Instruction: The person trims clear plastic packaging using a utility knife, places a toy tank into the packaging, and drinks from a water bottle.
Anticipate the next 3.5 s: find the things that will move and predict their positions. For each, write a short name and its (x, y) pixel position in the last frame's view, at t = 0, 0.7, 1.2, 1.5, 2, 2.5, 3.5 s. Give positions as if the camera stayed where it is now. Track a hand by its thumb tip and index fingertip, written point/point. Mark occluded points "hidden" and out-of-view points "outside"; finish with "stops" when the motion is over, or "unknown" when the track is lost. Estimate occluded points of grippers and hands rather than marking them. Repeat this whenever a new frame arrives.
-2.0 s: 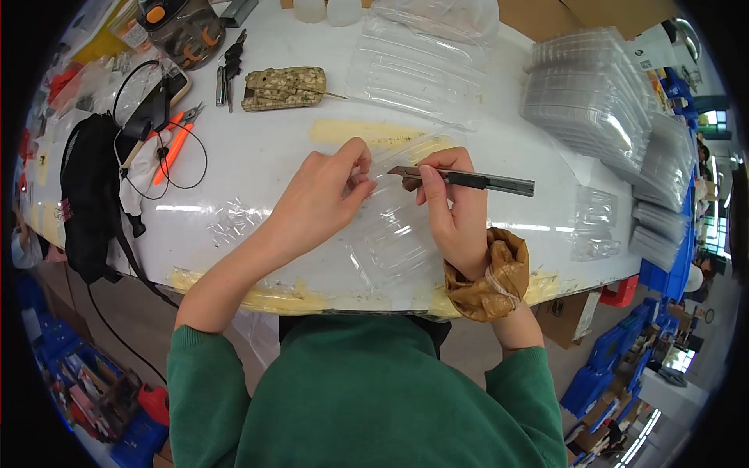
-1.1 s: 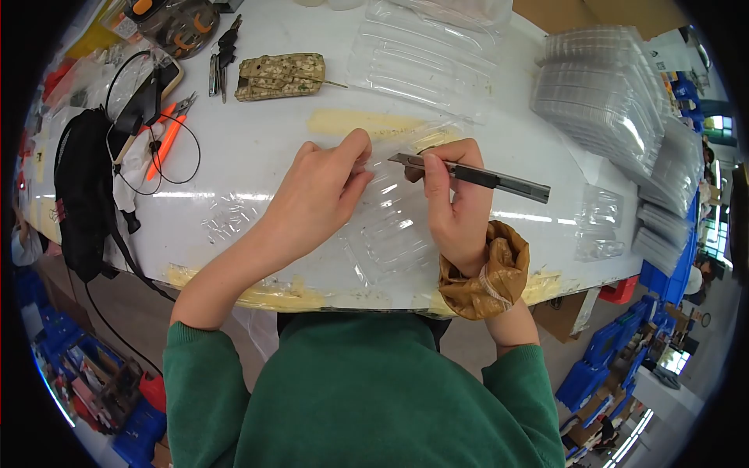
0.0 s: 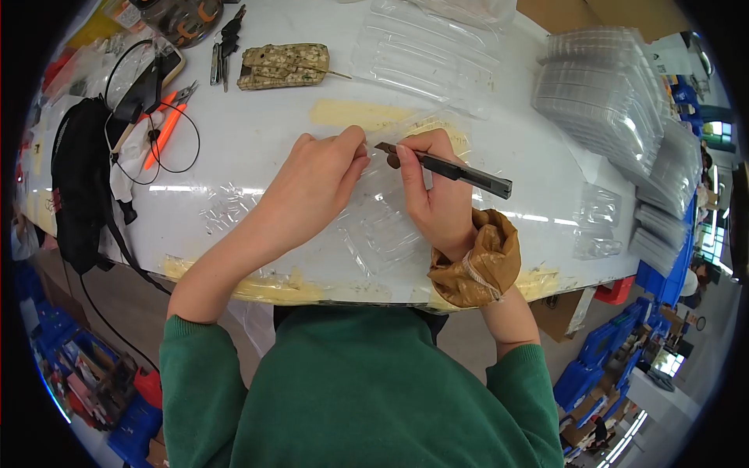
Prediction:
black and silver utility knife: (444, 167) (429, 165) (436, 159) (450, 160) (439, 162) (409, 166) (445, 148)
right hand: (396, 155)/(401, 153) (384, 153)/(391, 153) (399, 147)/(405, 150) (402, 148)/(409, 151) (393, 150)/(399, 155) (389, 154)/(393, 159) (400, 139)/(403, 142)

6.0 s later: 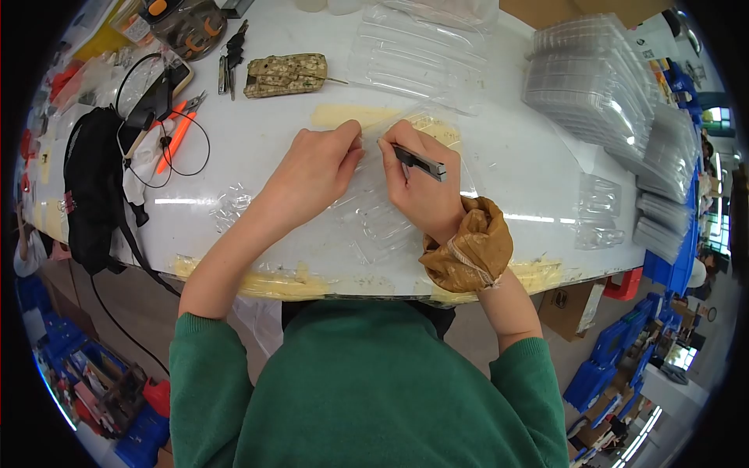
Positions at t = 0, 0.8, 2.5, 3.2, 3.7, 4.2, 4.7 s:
black and silver utility knife: (412, 158) (466, 157) (443, 160) (427, 173) (425, 183) stops
right hand: (388, 145)/(392, 149) (429, 147)/(429, 147) (397, 158)/(402, 159) (388, 164)/(395, 165) (400, 177)/(397, 172) stops

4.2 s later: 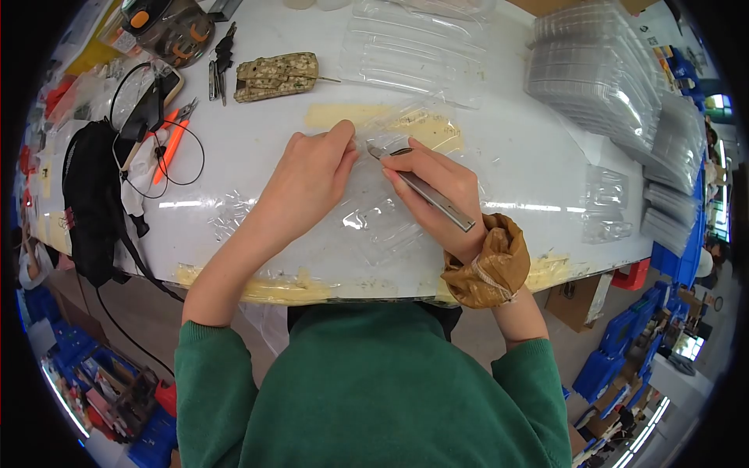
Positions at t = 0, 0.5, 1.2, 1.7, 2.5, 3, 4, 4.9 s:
black and silver utility knife: (420, 187) (421, 187) (428, 183) (427, 182) (425, 182) (427, 181) (551, 184) (564, 125)
clear plastic clamshell package: (392, 184) (391, 183) (393, 182) (392, 182) (390, 182) (390, 182) (404, 142) (417, 91)
left hand: (351, 156)/(341, 156) (351, 157)/(341, 156) (352, 157)/(341, 155) (350, 156)/(341, 155) (349, 156)/(340, 155) (349, 157)/(339, 156) (345, 154)/(340, 152) (328, 171)/(379, 87)

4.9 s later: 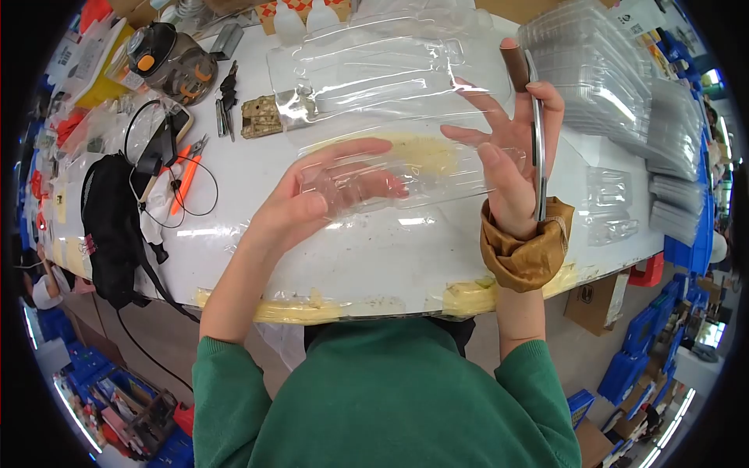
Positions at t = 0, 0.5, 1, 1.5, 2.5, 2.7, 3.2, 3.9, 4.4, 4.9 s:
black and silver utility knife: (538, 135) (571, 199) (472, 245) (468, 271) (494, 235) (504, 222) (477, 236) (452, 219) (450, 222) (449, 231)
clear plastic clamshell package: (396, 123) (384, 125) (411, 191) (417, 189) (418, 177) (403, 166) (379, 136) (361, 130) (393, 139) (398, 147)
left hand: (322, 202)/(365, 120) (368, 212)/(383, 152) (362, 204)/(360, 195) (377, 210)/(373, 218) (383, 205)/(389, 204) (385, 208)/(402, 195) (374, 208)/(388, 176) (370, 208)/(380, 171) (381, 206)/(385, 178) (388, 212)/(389, 194)
right hand: (487, 147)/(531, 73) (551, 173)/(543, 139) (435, 244)/(424, 234) (423, 267)/(421, 256) (473, 224)/(454, 224) (492, 206)/(465, 200) (431, 218)/(452, 216) (412, 192)/(434, 200) (412, 187)/(434, 192) (414, 194)/(435, 202)

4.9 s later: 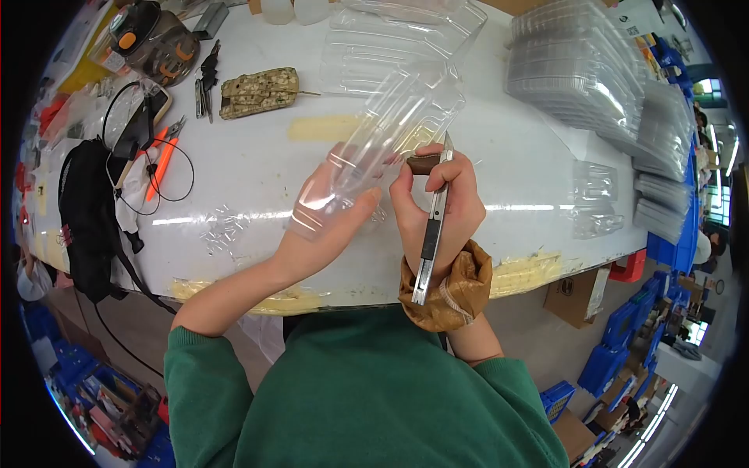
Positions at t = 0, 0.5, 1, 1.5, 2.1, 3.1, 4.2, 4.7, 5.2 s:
black and silver utility knife: (435, 218) (448, 216) (484, 193) (478, 177) (474, 177) (408, 235) (388, 266) stops
clear plastic clamshell package: (384, 129) (364, 100) (339, 102) (348, 102) (354, 105) (299, 179) (309, 188) stops
left hand: (371, 196)/(372, 178) (361, 181)/(362, 161) (343, 172)/(345, 156) (344, 173)/(348, 157) (344, 175)/(348, 159) (300, 225)/(319, 217) (304, 230)/(330, 222) stops
right hand: (399, 179)/(422, 187) (416, 178)/(436, 182) (463, 175)/(452, 157) (443, 161)/(437, 152) (439, 162)/(431, 157) (372, 222)/(368, 220) (364, 237)/(367, 238) stops

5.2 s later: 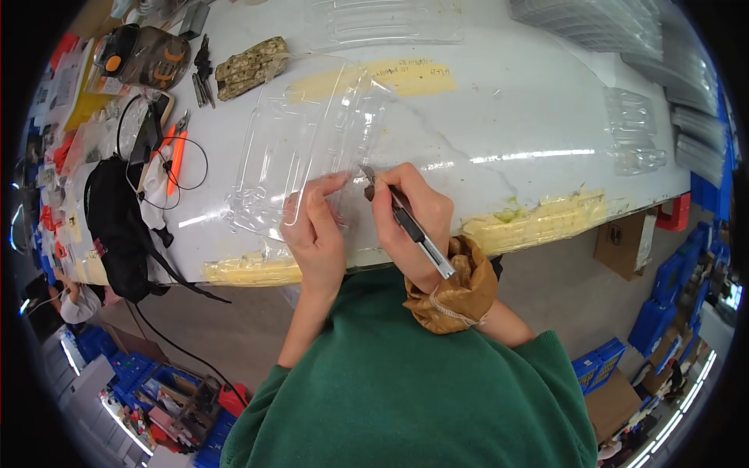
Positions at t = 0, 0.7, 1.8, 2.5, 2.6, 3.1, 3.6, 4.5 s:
black and silver utility knife: (406, 220) (405, 213) (426, 198) (585, 169) (572, 164) (551, 114) (531, 66) (371, 144)
clear plastic clamshell package: (312, 150) (310, 152) (313, 128) (353, 149) (364, 156) (327, 162) (336, 168) (331, 178)
camouflage toy tank: (252, 68) (252, 68) (252, 68) (252, 68) (252, 68) (252, 68) (252, 68) (312, 148)
left hand: (314, 187)/(341, 176) (317, 191)/(343, 183) (305, 166)/(333, 130) (324, 174)/(356, 156) (327, 176)/(354, 157) (283, 195)/(242, 153) (331, 242)/(274, 157) (324, 241)/(253, 160)
right hand: (378, 187)/(378, 186) (374, 190)/(378, 192) (392, 176)/(396, 178) (547, 114)/(574, 139) (533, 113)/(560, 135) (511, 79)/(533, 84) (483, 22)/(495, 30) (342, 177)/(356, 133)

